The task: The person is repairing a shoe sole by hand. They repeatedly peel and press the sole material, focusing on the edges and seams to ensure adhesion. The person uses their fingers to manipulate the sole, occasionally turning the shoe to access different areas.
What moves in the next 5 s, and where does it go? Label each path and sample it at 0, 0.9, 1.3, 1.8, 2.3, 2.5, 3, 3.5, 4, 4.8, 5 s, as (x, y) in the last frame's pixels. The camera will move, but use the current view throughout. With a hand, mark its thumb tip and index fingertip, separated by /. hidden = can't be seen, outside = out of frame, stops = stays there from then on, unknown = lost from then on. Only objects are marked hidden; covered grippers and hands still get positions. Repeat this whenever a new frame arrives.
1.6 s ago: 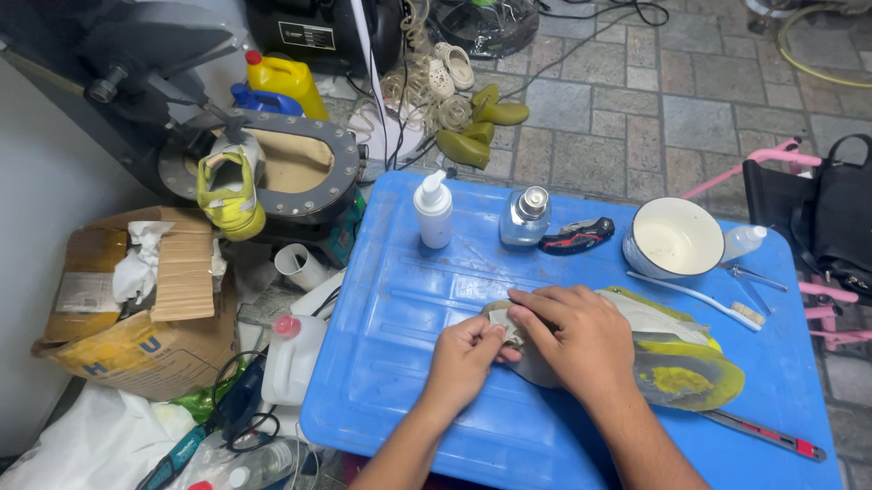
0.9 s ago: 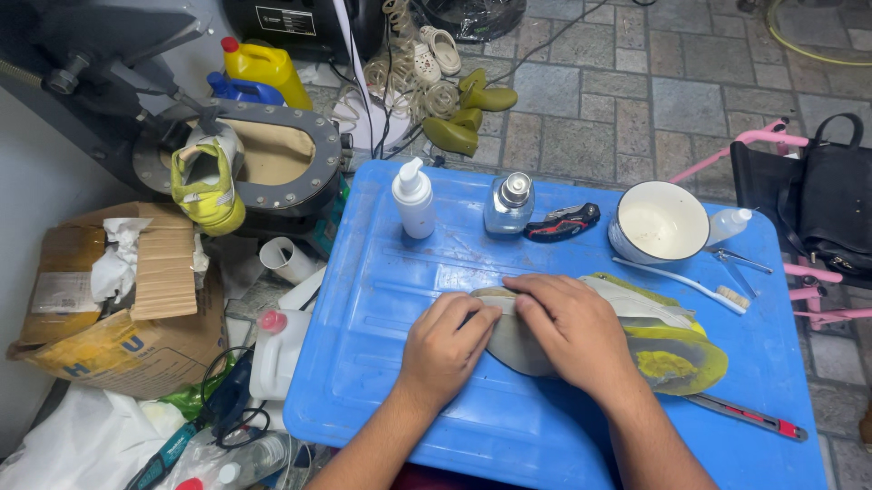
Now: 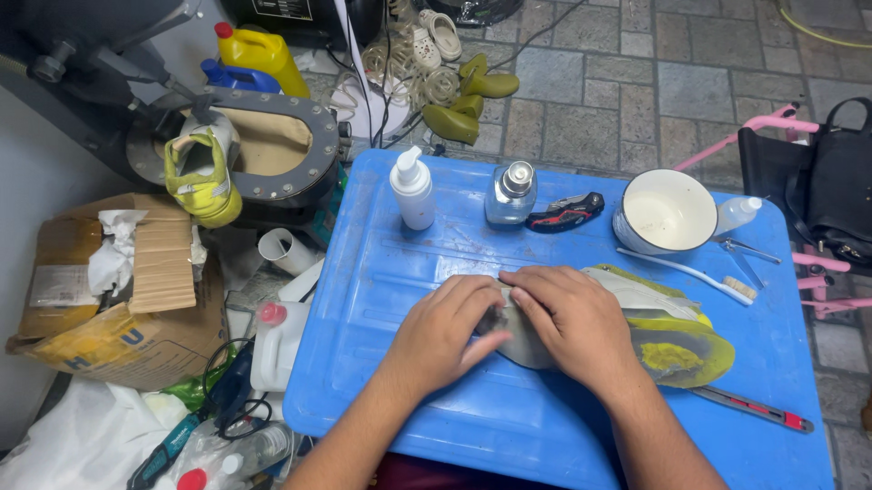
grey and yellow sneaker: (610, 327) (610, 325) (617, 326) (615, 324) (613, 326) (618, 328) (571, 319) (574, 315) (572, 304) stops
left hand: (504, 333)/(492, 301) (478, 330)/(490, 319) (490, 321)/(491, 292) (488, 304)/(481, 301) (482, 311)/(474, 309) (485, 309)/(477, 304) (451, 300)/(444, 294) (533, 371)/(534, 295) (539, 352)/(539, 270) (602, 361)/(601, 348) (602, 356)/(608, 334)
right hand: (517, 295)/(506, 276) (519, 292)/(514, 279) (524, 287)/(518, 274) (514, 295)/(516, 271) (513, 291)/(517, 275) (532, 301)/(529, 281) (699, 353)/(683, 324) (660, 364)/(659, 308) (619, 367)/(648, 277) (622, 380)/(666, 288) (620, 379)/(653, 308)

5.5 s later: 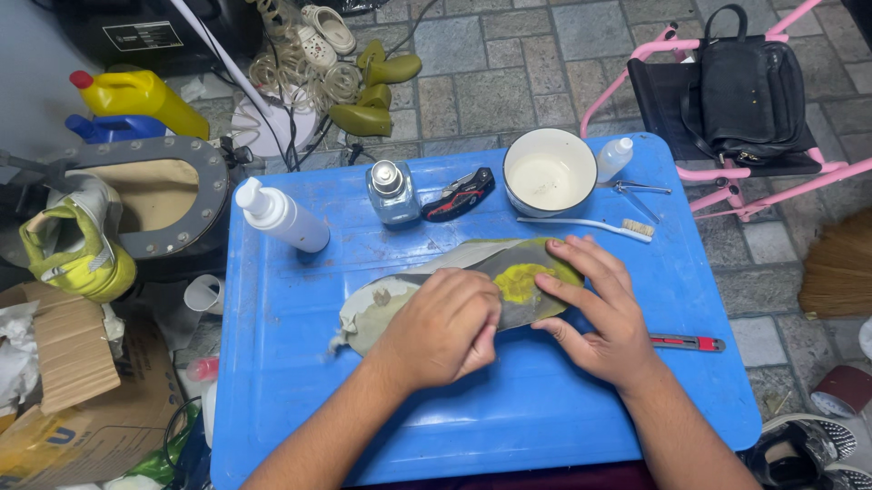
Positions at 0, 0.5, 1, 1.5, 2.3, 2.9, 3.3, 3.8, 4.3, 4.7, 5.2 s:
grey and yellow sneaker: (461, 293) (462, 292) (460, 296) (456, 293) (461, 294) (469, 322) (464, 325) (397, 340) (353, 353) (357, 349) (361, 341)
clear bottle with silver cap: (392, 195) (392, 195) (392, 195) (392, 195) (392, 195) (392, 195) (392, 195) (392, 195) (392, 195) (391, 193) (579, 182)
left hand: (492, 330)/(493, 312) (494, 314)/(488, 303) (506, 316)/(500, 271) (486, 314)/(483, 287) (436, 315)/(429, 288) (362, 347)/(340, 342) (346, 329)/(352, 344) (299, 297)/(251, 265) (313, 240)/(279, 195) (325, 352)/(293, 304) (361, 387)/(312, 299)
right hand: (532, 329)/(538, 280) (529, 328)/(547, 277) (530, 331)/(568, 277) (528, 330)/(565, 271) (533, 327)/(550, 294) (549, 329)/(552, 274) (530, 358)/(529, 295) (478, 357)/(452, 308) (408, 270)/(400, 223) (378, 221)/(376, 154) (575, 222)/(593, 138)

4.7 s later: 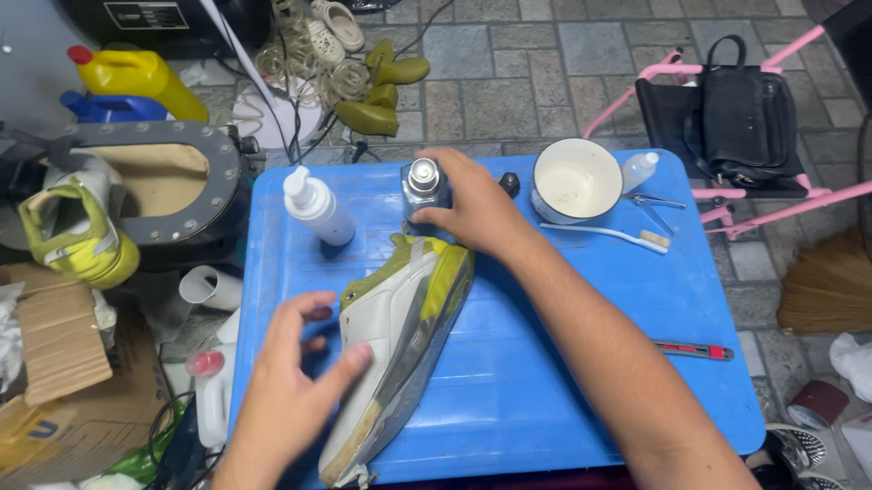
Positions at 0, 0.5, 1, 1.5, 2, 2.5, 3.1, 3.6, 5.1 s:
grey and yellow sneaker: (395, 347) (395, 340) (400, 332) (407, 325) (417, 314) (428, 322) (417, 353) (400, 368) (401, 361)
clear bottle with silver cap: (425, 192) (632, 192) (668, 160) (672, 171) (680, 166) stops
left hand: (361, 349)/(326, 299) (392, 386)/(343, 295) (407, 371)/(350, 309) (408, 404)/(388, 363) (462, 407)/(426, 353) (492, 457)/(493, 376) (540, 391)/(500, 340) (523, 352)/(492, 327) (535, 339)/(513, 331)
right hand: (413, 219)/(416, 152) (627, 231)/(651, 151) (659, 178)/(684, 128) (665, 189)/(722, 118) (488, 477)/(500, 430) (520, 416)/(526, 408) (541, 370)/(539, 353) (526, 345)/(529, 343) (539, 358)/(550, 354)

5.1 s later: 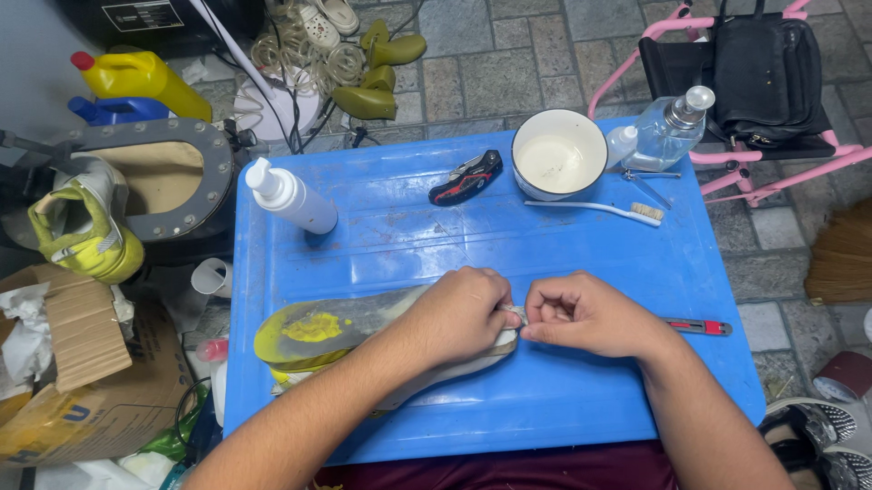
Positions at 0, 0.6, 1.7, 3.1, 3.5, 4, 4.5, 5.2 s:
small white glue bottle: (620, 146) (620, 146) (607, 184) stops
left hand: (519, 321)/(497, 314) (515, 316)/(492, 311) (519, 337)/(499, 324) (512, 339)/(496, 315) (510, 329)/(492, 312) (510, 307)/(495, 304) (512, 300)/(494, 298) (514, 294)/(495, 291)
right hand: (525, 340)/(537, 336) (510, 338)/(515, 333) (612, 202)/(634, 198) (516, 317)/(515, 312) (521, 317)/(521, 317) (515, 328)/(514, 325) (514, 316)/(513, 313) (500, 313)/(499, 307)

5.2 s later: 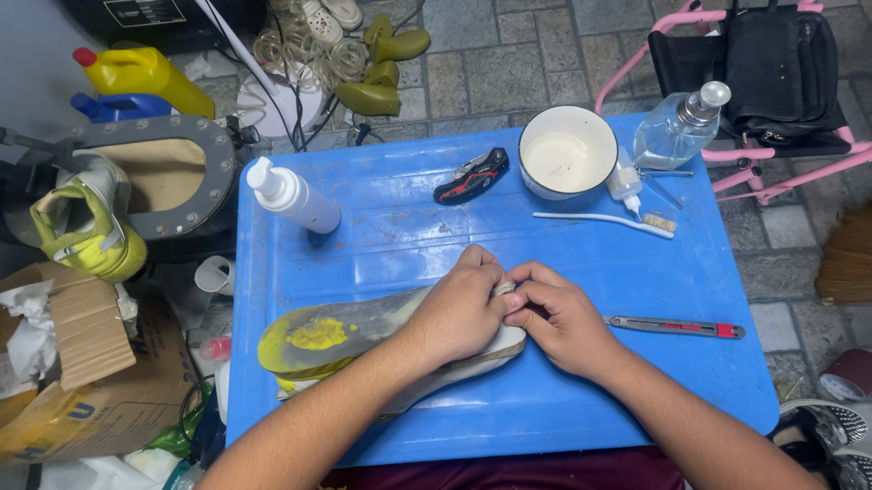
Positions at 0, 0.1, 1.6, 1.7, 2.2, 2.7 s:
left hand: (520, 295)/(501, 291) (520, 295)/(501, 291) (490, 384)/(468, 305) (478, 413)/(472, 314) (476, 410)/(473, 312) (518, 366)/(496, 330)
right hand: (506, 315)/(505, 308) (506, 313)/(504, 306) (509, 341)/(493, 326) (505, 347)/(496, 335) (504, 350)/(496, 335) (510, 315)/(506, 308)

